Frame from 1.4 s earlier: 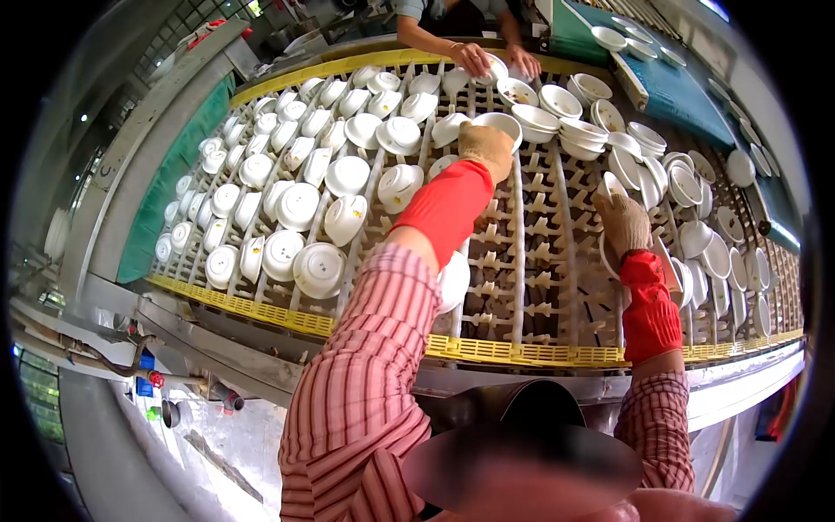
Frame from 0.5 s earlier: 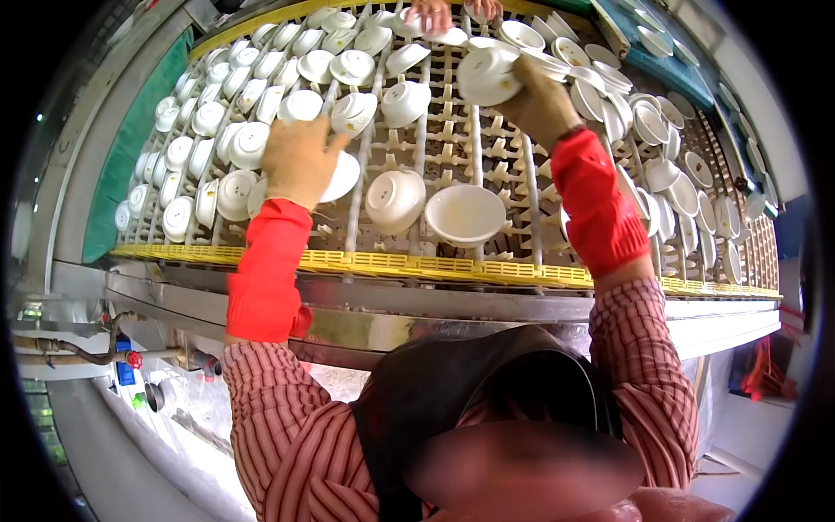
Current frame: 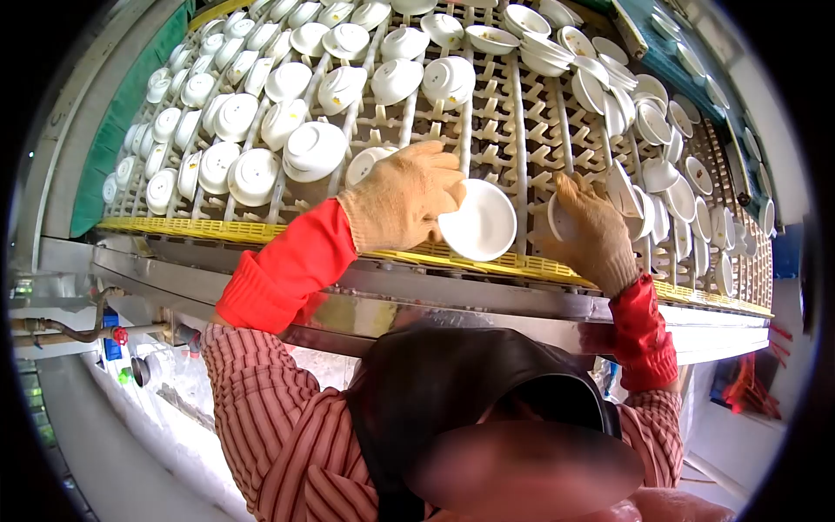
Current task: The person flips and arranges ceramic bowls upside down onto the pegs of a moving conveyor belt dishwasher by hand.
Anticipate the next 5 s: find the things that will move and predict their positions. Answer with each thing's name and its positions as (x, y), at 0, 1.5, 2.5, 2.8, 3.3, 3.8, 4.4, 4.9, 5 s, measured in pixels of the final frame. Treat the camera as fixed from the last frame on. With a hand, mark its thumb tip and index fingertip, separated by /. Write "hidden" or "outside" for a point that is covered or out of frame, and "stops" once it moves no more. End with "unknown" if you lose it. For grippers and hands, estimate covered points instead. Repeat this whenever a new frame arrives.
white ceramic bowl: (478, 219) (373, 120) (373, 120) (373, 120) hidden hidden hidden hidden hidden
white ceramic bowl: (564, 215) (548, 75) (508, 74) (497, 74) (497, 74) (497, 74) hidden hidden hidden
white ceramic bowl: hidden hidden (608, 77) (595, 75) (536, 119) (503, 146) stops
white ceramic bowl: hidden hidden hidden hidden hidden hidden (639, 132) (641, 129) (606, 146)
white ceramic bowl: hidden hidden (660, 177) (660, 177) (666, 178) (669, 181) (672, 185) (654, 219) (654, 219)
left hand: (437, 228)/(443, 208) (341, 114)/(327, 121) (562, 111)/(550, 83) (587, 104)/(576, 89) (554, 77)/(529, 98) (505, 122)/(500, 101) (683, 219)/(675, 183) (632, 122)/(639, 106) (610, 170)/(606, 132)
right hand: (550, 242)/(560, 183) (574, 97)/(586, 81) (658, 183)/(682, 164) (654, 190)/(665, 196) (679, 183)/(673, 193) (640, 133)/(633, 122) (675, 216)/(690, 193) (690, 209)/(689, 210) (696, 212)/(696, 203)

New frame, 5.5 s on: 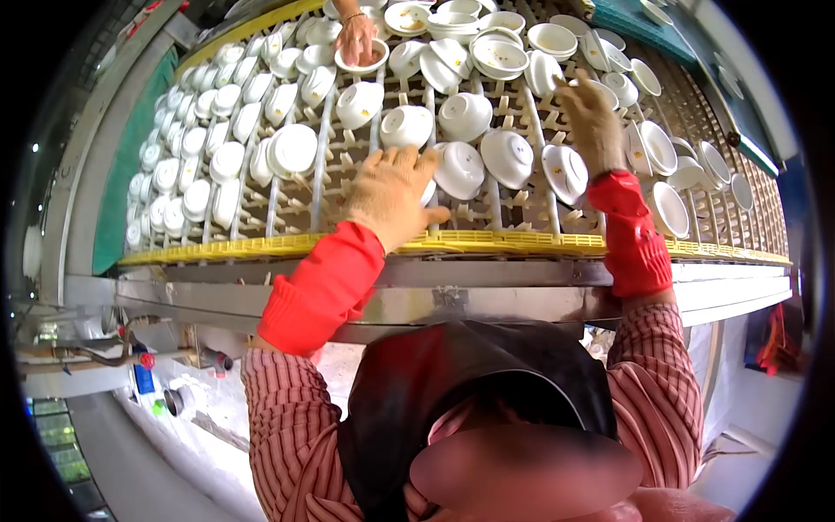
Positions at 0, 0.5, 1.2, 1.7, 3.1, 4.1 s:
white ceramic bowl: (656, 147) (654, 139) (632, 138) (571, 173) (263, 202) (275, 186)
white ceramic bowl: hidden hidden hidden hidden (487, 184) (458, 158)
left hand: (441, 211)/(432, 156) (471, 210)/(455, 165) (535, 198)/(532, 153) (569, 219)/(565, 168) (250, 159)/(259, 166) (279, 108)/(276, 113)
right hand: (559, 89)/(567, 78) (612, 130)/(627, 141) (629, 121)/(644, 116) (554, 147)/(553, 142) (498, 194)/(487, 130) (415, 141)/(399, 118)

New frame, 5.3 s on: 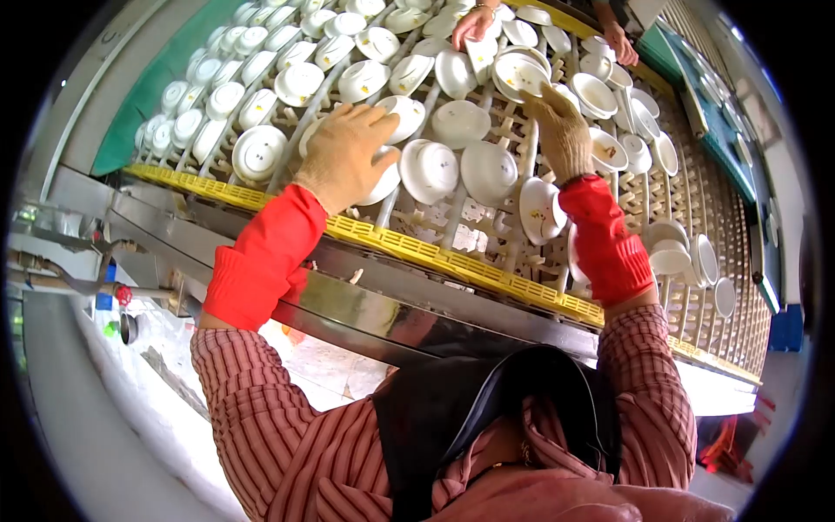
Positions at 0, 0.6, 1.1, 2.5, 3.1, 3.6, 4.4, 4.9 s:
white ceramic bowl: (561, 102) (601, 163) (566, 152) stops
white ceramic bowl: (519, 74) (526, 74) (520, 75) (510, 96) (482, 76) stops
white ceramic bowl: hidden (560, 108) (560, 108) (560, 108) (569, 112) (558, 105) (573, 103) (547, 93)
white ceramic bowl: hidden hidden (662, 233) (654, 238) (648, 234) stops
left hand: (391, 156)/(398, 124) (532, 109)/(523, 86) (526, 100)/(511, 81) (503, 84)/(478, 69) (581, 113)/(555, 85) (555, 86)/(531, 85) (580, 82)/(553, 72) (529, 90)/(525, 74)
right hand: (532, 99)/(537, 85) (602, 152)/(607, 148) (662, 223)/(682, 202) (662, 252)/(676, 228) (651, 248)/(670, 225) (653, 246)/(672, 221) (650, 242)/(668, 219) (653, 248)/(671, 224)

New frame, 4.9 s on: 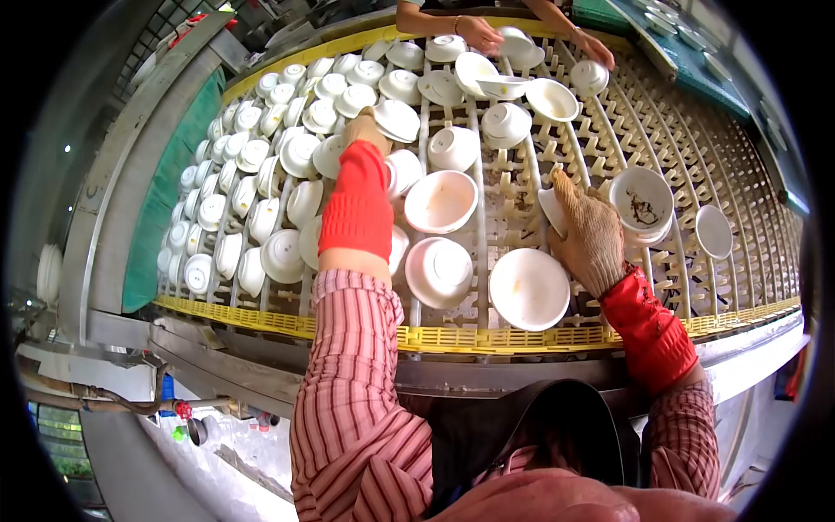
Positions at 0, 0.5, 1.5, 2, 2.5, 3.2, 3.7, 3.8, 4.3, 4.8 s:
white ceramic bowl: (395, 121) (322, 139) (330, 158) hidden hidden hidden hidden hidden hidden hidden
white ceramic bowl: (553, 211) (576, 206) (553, 217) (515, 167) stops
white bowl with dark scraps: (641, 202) (641, 202) (638, 194) (669, 185) (562, 153) stops
white ceramic bowl: hidden hidden hidden (654, 242) (641, 237) (630, 183) (576, 207) stops
white ceramic bowl: hidden hidden hidden hidden hidden (670, 260) (668, 243) (676, 252) (629, 179) (624, 197)
white ceramic bowl: hidden hidden hidden hidden hidden hidden (627, 241) (627, 241) (627, 241) (617, 280)
wide white ceramic bowl: (528, 288) (528, 288) (528, 288) (528, 288) (528, 288) (535, 283) (519, 258) stops
white ceramic bowl: (440, 201) (440, 201) (440, 201) (440, 201) (440, 201) (440, 201) (461, 198) (455, 195) (424, 203) (458, 192)
left hand: (381, 129)/(374, 116) (299, 114)/(304, 115) (557, 198)/(559, 183) (506, 139)/(474, 132) (428, 144)/(403, 148) (552, 314)/(541, 291) (526, 224)/(508, 185) (523, 223)/(494, 201) (451, 187)/(431, 188) (669, 261)/(655, 256)
right hand: (556, 221)/(559, 178) (590, 207)/(581, 165) (641, 231)/(644, 226) (710, 164)/(677, 164) (648, 285)/(646, 234) (689, 180)/(658, 177) (669, 271)/(670, 265) (686, 253)/(675, 250) (668, 226)/(664, 197) (705, 199)/(683, 203)

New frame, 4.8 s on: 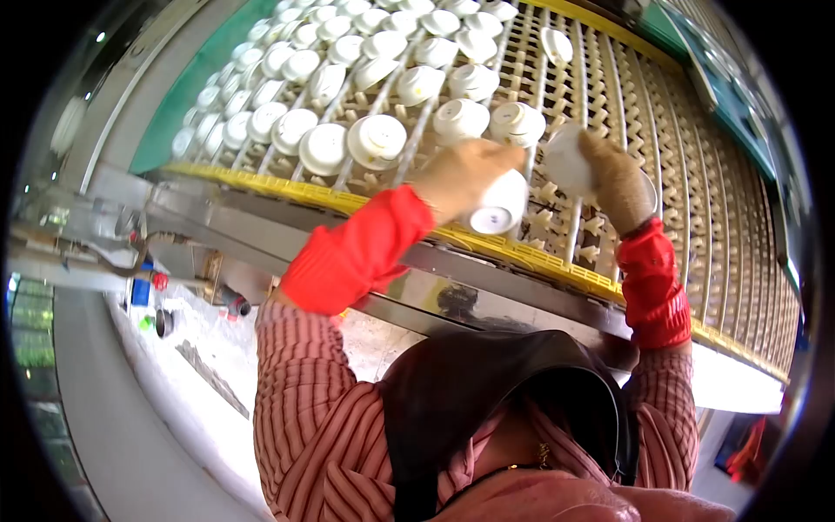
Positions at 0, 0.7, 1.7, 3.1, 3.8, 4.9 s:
white ceramic bowl: (569, 161) (522, 57) (522, 57) hidden hidden hidden
white ceramic bowl: hidden hidden hidden (792, 309) (774, 267) (734, 281)
left hand: (507, 163)/(502, 162) (435, 105)/(416, 108) (378, 84)/(370, 93) (554, 205)/(540, 195) (672, 258)/(665, 251) (713, 295)/(729, 269)
right hand: (590, 129)/(571, 135) (604, 135)/(609, 115) (674, 230)/(667, 218) (751, 350)/(751, 336) (765, 276)/(777, 268) (779, 293)/(792, 285)

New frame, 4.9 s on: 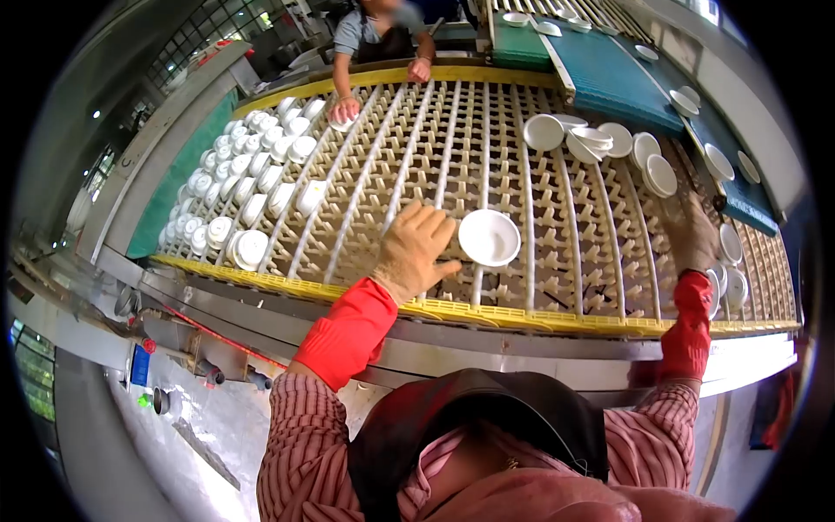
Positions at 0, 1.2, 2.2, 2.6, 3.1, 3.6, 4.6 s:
white ceramic bowl: (489, 238) (367, 212) (357, 223) stops
white ceramic bowl: (659, 175) (510, 172) (413, 183) stops
white ceramic bowl: hidden hidden (585, 149) (523, 206) (467, 158) stops
white ceramic bowl: hidden hidden (577, 155) (541, 225) (517, 245) (470, 239) (418, 237)
white ceramic bowl: hidden hidden hidden (585, 154) (585, 154) (585, 153) (571, 196)
left hand: (457, 266)/(449, 226) (379, 212)/(363, 207) (441, 219)/(426, 207) (480, 227)/(467, 199) (500, 259)/(503, 224) (468, 207)/(459, 199) (502, 204)/(475, 194)
right hand: (666, 224)/(686, 200) (519, 165)/(512, 157) (575, 170)/(580, 167) (520, 221)/(534, 217) (504, 137)/(504, 136) (569, 175)/(574, 167) (571, 172)/(575, 157)

